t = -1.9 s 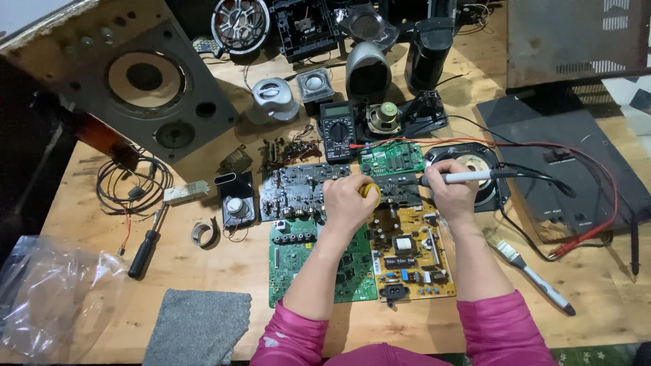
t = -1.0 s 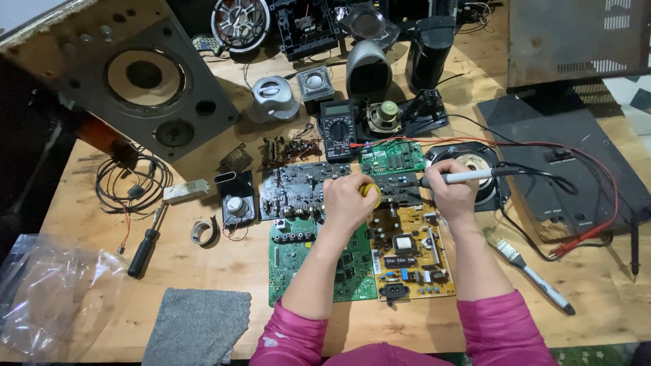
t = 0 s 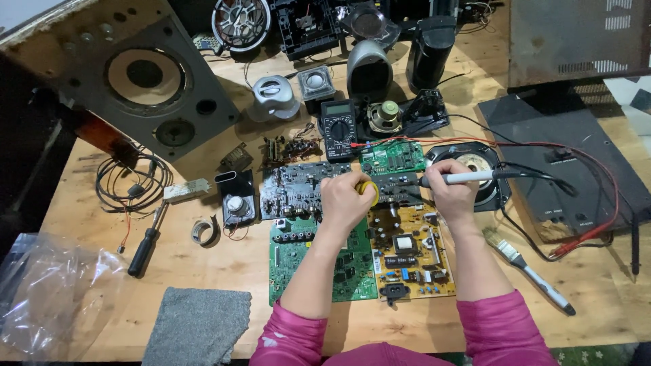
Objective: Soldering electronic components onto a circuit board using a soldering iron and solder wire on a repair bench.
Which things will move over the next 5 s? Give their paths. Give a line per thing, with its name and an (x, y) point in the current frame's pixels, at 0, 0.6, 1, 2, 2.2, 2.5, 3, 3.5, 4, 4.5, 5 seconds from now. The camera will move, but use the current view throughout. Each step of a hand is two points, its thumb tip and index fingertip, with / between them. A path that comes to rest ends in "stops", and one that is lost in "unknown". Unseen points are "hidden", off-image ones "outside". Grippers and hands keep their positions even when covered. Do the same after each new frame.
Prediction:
white and grey soldering iron: (461, 178) (460, 178) (457, 179) stops
yellow solder wire spool: (367, 191) (367, 192) (365, 191) (364, 191) (361, 190) (359, 191) (364, 192) (357, 190) stops
left hand: (368, 188)/(372, 183) (368, 188)/(371, 184) (365, 187)/(370, 184) (363, 187)/(368, 182) (363, 186)/(365, 181) (361, 186)/(364, 182) (365, 187)/(368, 182) (358, 184)/(361, 179) stops

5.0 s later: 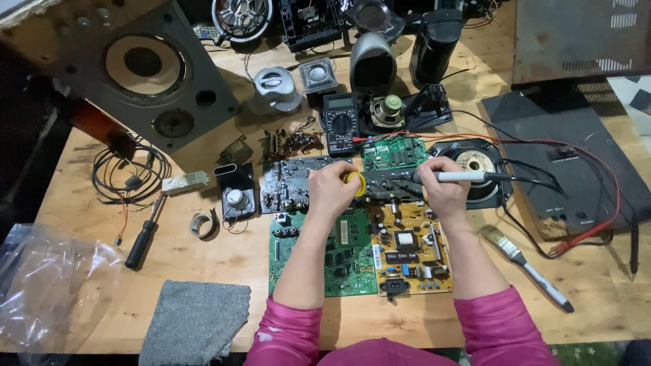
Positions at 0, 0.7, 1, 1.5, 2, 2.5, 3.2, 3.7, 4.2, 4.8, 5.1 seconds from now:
white and grey soldering iron: (455, 177) (453, 176) (443, 182) (436, 186) stops
yellow solder wire spool: (355, 184) (351, 184) (349, 186) (351, 186) (352, 186) (348, 184) (342, 185) (335, 185) stops
left hand: (357, 178)/(359, 171) (353, 177)/(354, 172) (352, 178)/(354, 175) (354, 179)/(355, 176) (352, 178)/(355, 174) (351, 176)/(353, 173) (343, 178)/(347, 174) (335, 178)/(339, 174) stops
right hand: (419, 165)/(420, 173) (416, 166)/(417, 175) (407, 171)/(408, 180) (402, 173)/(406, 181) (402, 174)/(405, 182) (404, 172)/(405, 179) (401, 174)/(404, 182) (391, 184)/(396, 179) stops

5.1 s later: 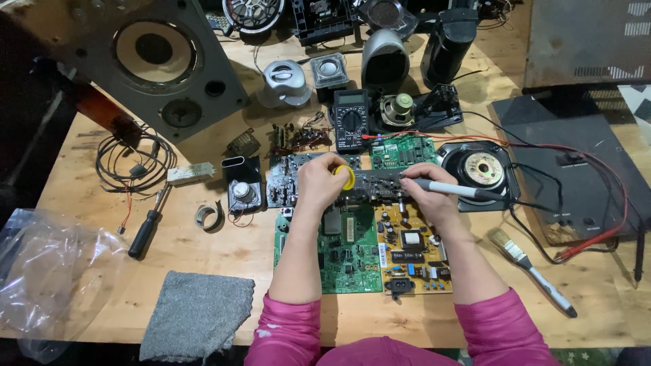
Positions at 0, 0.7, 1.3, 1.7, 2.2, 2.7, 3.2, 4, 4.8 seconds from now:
white and grey soldering iron: (445, 188) (439, 189) (474, 197) (450, 264) (441, 316) (464, 315) (456, 283) (491, 177) (381, 178)
yellow solder wire spool: (345, 178) (347, 179) (366, 217) (389, 292) (386, 321) (386, 325) (361, 309) (318, 191) (320, 189)
left hand: (345, 172)/(349, 168) (349, 172)/(351, 169) (360, 207)/(360, 194) (384, 279)/(387, 265) (380, 310)/(383, 296) (388, 316)/(389, 302) (364, 297)/(364, 280) (325, 185)/(328, 181) (319, 177)/(322, 166)
right hand: (401, 179)/(406, 176) (397, 181)/(402, 178) (438, 176)/(427, 176) (406, 257)/(402, 249) (403, 315)/(392, 293) (416, 301)/(417, 312) (414, 274)/(416, 288) (472, 164)/(436, 171) (343, 182)/(342, 163)

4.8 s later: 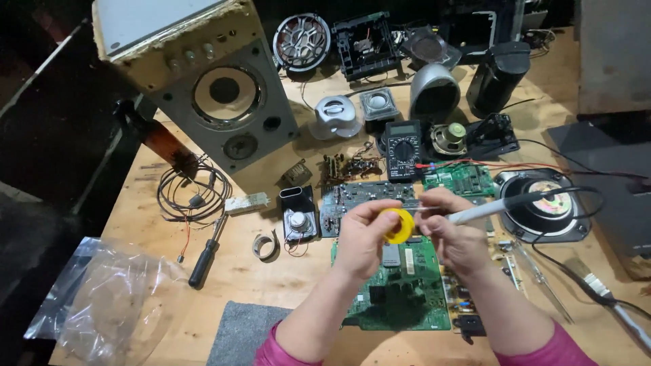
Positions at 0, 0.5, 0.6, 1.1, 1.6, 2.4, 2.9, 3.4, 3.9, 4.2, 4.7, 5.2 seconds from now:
white and grey soldering iron: (468, 215) (496, 229) (505, 226) (495, 192) (460, 201) (455, 204) (452, 205) (502, 188) (481, 194) (476, 195) (474, 198) (471, 198)
yellow solder wire spool: (397, 225) (401, 223) (394, 223) (356, 203) (367, 207) (357, 205) (362, 207) (380, 217) (384, 219) (385, 219) (384, 219) (379, 215)
left hand: (396, 213)/(397, 201) (398, 212)/(397, 200) (391, 208)/(391, 196) (358, 196)/(361, 186) (373, 202)/(376, 195) (361, 197)/(364, 191) (366, 199)/(369, 193) (382, 208)/(388, 203) (387, 210)/(390, 206) (388, 211)/(390, 207) (387, 211)/(390, 206) (382, 207)/(384, 202)
right hand: (426, 219)/(421, 199) (450, 210)/(452, 219) (463, 205)/(462, 216) (477, 177)/(448, 190) (431, 190)/(427, 197) (422, 195)/(423, 200) (424, 194)/(425, 203) (471, 172)/(459, 185) (449, 182)/(445, 193) (444, 192)/(447, 195) (443, 192)/(448, 203) (439, 190)/(443, 200)

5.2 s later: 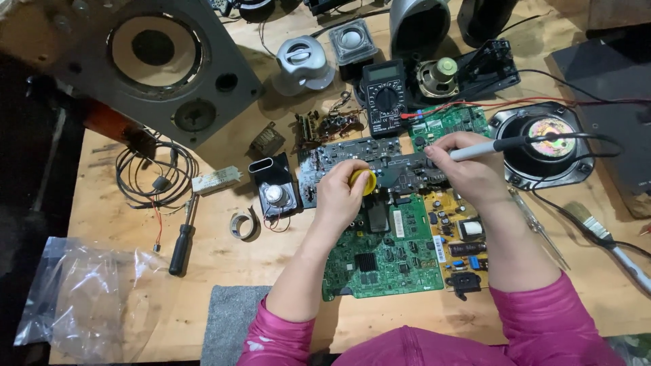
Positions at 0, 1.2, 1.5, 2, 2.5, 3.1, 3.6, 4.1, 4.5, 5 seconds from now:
white and grey soldering iron: (466, 153) (468, 142) (470, 140) (466, 143) (482, 142) (505, 136) (487, 138) (486, 136) (481, 148) (496, 165)
yellow solder wire spool: (363, 181) (361, 182) (360, 181) (366, 187) (369, 188) (385, 183) (388, 183) (380, 180) (372, 176) (413, 189)
left hand: (366, 173)/(367, 166) (366, 175)/(368, 166) (364, 173)/(367, 166) (371, 178)/(374, 171) (374, 179)/(376, 171) (394, 178)/(396, 169) (394, 176)/(395, 169) (389, 175)/(390, 168) (379, 168)/(379, 163) (415, 180)/(410, 169)
right hand: (429, 147)/(434, 157) (420, 162)/(427, 154) (427, 160)/(432, 154) (426, 164)/(430, 157) (434, 163)/(438, 155) (458, 157)/(460, 151) (442, 160)/(446, 154) (440, 158)/(446, 152) (437, 165)/(442, 161) (430, 178)/(426, 162)

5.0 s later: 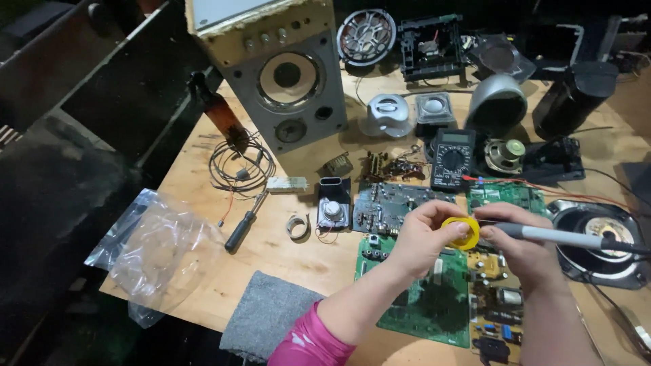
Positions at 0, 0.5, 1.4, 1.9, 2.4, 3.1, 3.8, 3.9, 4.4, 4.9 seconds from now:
white and grey soldering iron: (544, 235) (549, 239) (582, 237) (579, 242) (601, 242) (528, 217) (504, 221) stops
yellow solder wire spool: (461, 233) (465, 235) (444, 213) (437, 208) (412, 194) (397, 211) stops
left hand: (465, 226)/(463, 216) (469, 229)/(471, 223) (443, 212)/(449, 197) (436, 206)/(438, 189) (409, 192)/(419, 179) (399, 209)/(409, 203) (400, 211)/(409, 205) (399, 210)/(408, 204) stops
right hand: (478, 231)/(477, 216) (477, 224)/(478, 225) (512, 213)/(510, 220) (511, 214)/(511, 220) (530, 210)/(530, 222) (476, 210)/(481, 212) (456, 219)/(460, 213) stops

